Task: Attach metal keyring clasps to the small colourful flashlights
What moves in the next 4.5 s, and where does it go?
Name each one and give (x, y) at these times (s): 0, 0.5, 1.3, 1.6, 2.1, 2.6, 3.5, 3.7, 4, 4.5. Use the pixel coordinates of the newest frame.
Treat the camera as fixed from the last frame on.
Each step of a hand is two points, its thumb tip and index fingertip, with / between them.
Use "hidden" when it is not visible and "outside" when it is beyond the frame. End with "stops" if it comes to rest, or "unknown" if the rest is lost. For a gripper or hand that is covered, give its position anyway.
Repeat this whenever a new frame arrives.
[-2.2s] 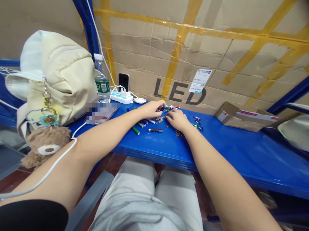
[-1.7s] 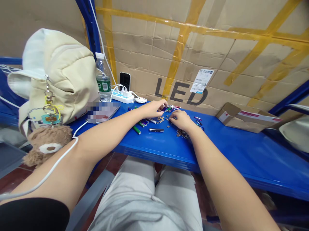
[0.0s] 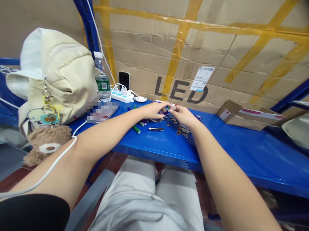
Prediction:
small purple flashlight: (165, 110) (164, 109) (164, 110) (165, 109) (164, 110) (166, 110) (166, 107) (166, 107) (169, 107) (170, 107)
left hand: (163, 116)/(171, 108) (163, 116)/(171, 108) (163, 116)/(171, 108) (164, 116)/(171, 106) (163, 117)/(171, 108) (164, 117)/(171, 108) (165, 113)/(169, 110) (165, 113)/(169, 110) (169, 112)/(172, 109) (169, 109)/(169, 107)
right hand: (169, 110)/(169, 113) (172, 116)/(171, 116) (169, 111)/(168, 111) (178, 109)/(176, 108) (175, 115)/(173, 114) (172, 109)/(171, 111) (171, 105)/(171, 105) (171, 106)/(170, 106) (172, 105)/(172, 107) (173, 104)/(173, 107)

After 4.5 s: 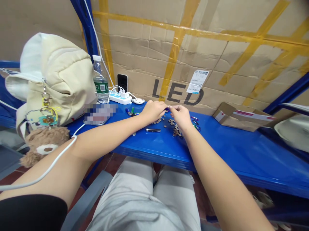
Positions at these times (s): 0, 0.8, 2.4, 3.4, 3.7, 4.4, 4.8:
small purple flashlight: (167, 108) (164, 110) (162, 111) (163, 112) (162, 111) (162, 113) (166, 111)
metal keyring clasp: hidden hidden hidden hidden hidden (186, 114) (170, 109)
right hand: (169, 106)/(169, 109) (169, 111)/(169, 113) (194, 122)/(194, 122) (189, 118)/(186, 114) (189, 120)/(186, 115) (186, 115)/(185, 117) (171, 113)/(171, 114)

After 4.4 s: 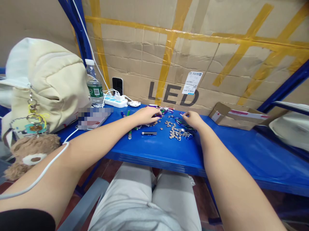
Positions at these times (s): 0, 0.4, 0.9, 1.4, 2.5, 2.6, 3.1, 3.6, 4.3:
small purple flashlight: (158, 115) (162, 113) (162, 111) (162, 111) (163, 107) (163, 108) hidden hidden hidden
metal keyring clasp: (182, 116) (166, 111) (166, 111) (166, 110) (170, 108) (169, 109) hidden hidden hidden
left hand: (159, 118)/(162, 116) (163, 115)/(165, 113) (164, 116)/(165, 113) (161, 116)/(164, 115) (159, 108)/(161, 106) (156, 107)/(157, 105) (149, 97)/(149, 95) (149, 115)/(149, 114) (158, 120)/(160, 119)
right hand: (183, 116)/(182, 119) (166, 115)/(167, 116) (164, 116)/(163, 115) (167, 112)/(163, 113) (172, 109)/(171, 114) (172, 111)/(172, 115) (168, 113)/(167, 116) (162, 124)/(162, 123) (163, 117)/(162, 117)

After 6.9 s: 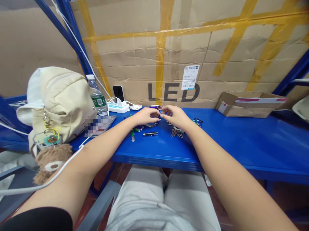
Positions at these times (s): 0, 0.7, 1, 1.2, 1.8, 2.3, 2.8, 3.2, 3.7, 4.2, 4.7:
left hand: (159, 120)/(160, 118) (157, 118)/(158, 115) (158, 119)/(159, 116) (157, 120)/(159, 117) (157, 120)/(159, 117) (157, 121)/(159, 117) (157, 121)/(159, 118) (157, 121)/(159, 119) (157, 120)/(158, 118) (159, 117)/(157, 115) (133, 115)/(133, 114)
right hand: (163, 115)/(161, 112) (166, 119)/(161, 116) (163, 123)/(163, 122) (164, 122)/(164, 123) (163, 122)/(163, 123) (164, 122)/(163, 123) (164, 122)/(164, 124) (163, 113)/(162, 114) (163, 113)/(162, 114) (158, 114)/(158, 115) (162, 112)/(163, 113)

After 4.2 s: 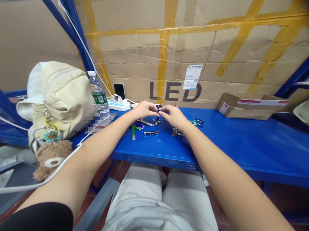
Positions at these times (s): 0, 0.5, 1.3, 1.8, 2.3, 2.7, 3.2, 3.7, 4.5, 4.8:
small blue flashlight: (159, 115) (163, 115) (165, 115) (164, 117) (163, 118) (160, 119) (161, 121) (160, 121) (160, 112) (159, 114)
left hand: (160, 116)/(158, 114) (134, 113)/(134, 113) (118, 125)/(119, 119) (120, 124)/(120, 121) (122, 122)/(122, 120) (158, 114)/(157, 114) (159, 117)/(160, 118) (157, 116)/(157, 117) (162, 115)/(159, 114) (161, 118)/(158, 117)
right hand: (160, 113)/(159, 114) (163, 112)/(164, 112) (166, 111)/(167, 112) (164, 113)/(166, 114) (164, 115)/(165, 116) (160, 117)/(160, 118) (162, 120)/(160, 118) (161, 120)/(160, 119) (168, 117)/(169, 117) (182, 117)/(180, 118)

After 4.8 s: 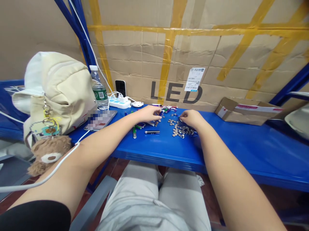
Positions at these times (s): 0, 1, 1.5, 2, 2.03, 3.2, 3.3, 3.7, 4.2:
small blue flashlight: (160, 114) (161, 113) (164, 112) (166, 109) (166, 109) (165, 109) (162, 109) (161, 111) (166, 111)
metal keyring clasp: hidden hidden hidden hidden hidden hidden hidden (186, 123) (172, 109)
left hand: (162, 118)/(159, 117) (160, 119)/(160, 118) (164, 115)/(162, 119) (163, 111)/(163, 111) (164, 112)/(163, 112) (166, 111)/(166, 113) (165, 111)/(163, 114) (164, 113)/(161, 116) (169, 116)/(167, 110)
right hand: (182, 118)/(180, 118) (169, 114)/(170, 114) (167, 109)/(168, 111) (167, 107)/(168, 112) (168, 107)/(169, 111) (179, 108)/(179, 109) (185, 114)/(187, 116) (185, 124)/(187, 125) (169, 107)/(167, 109)

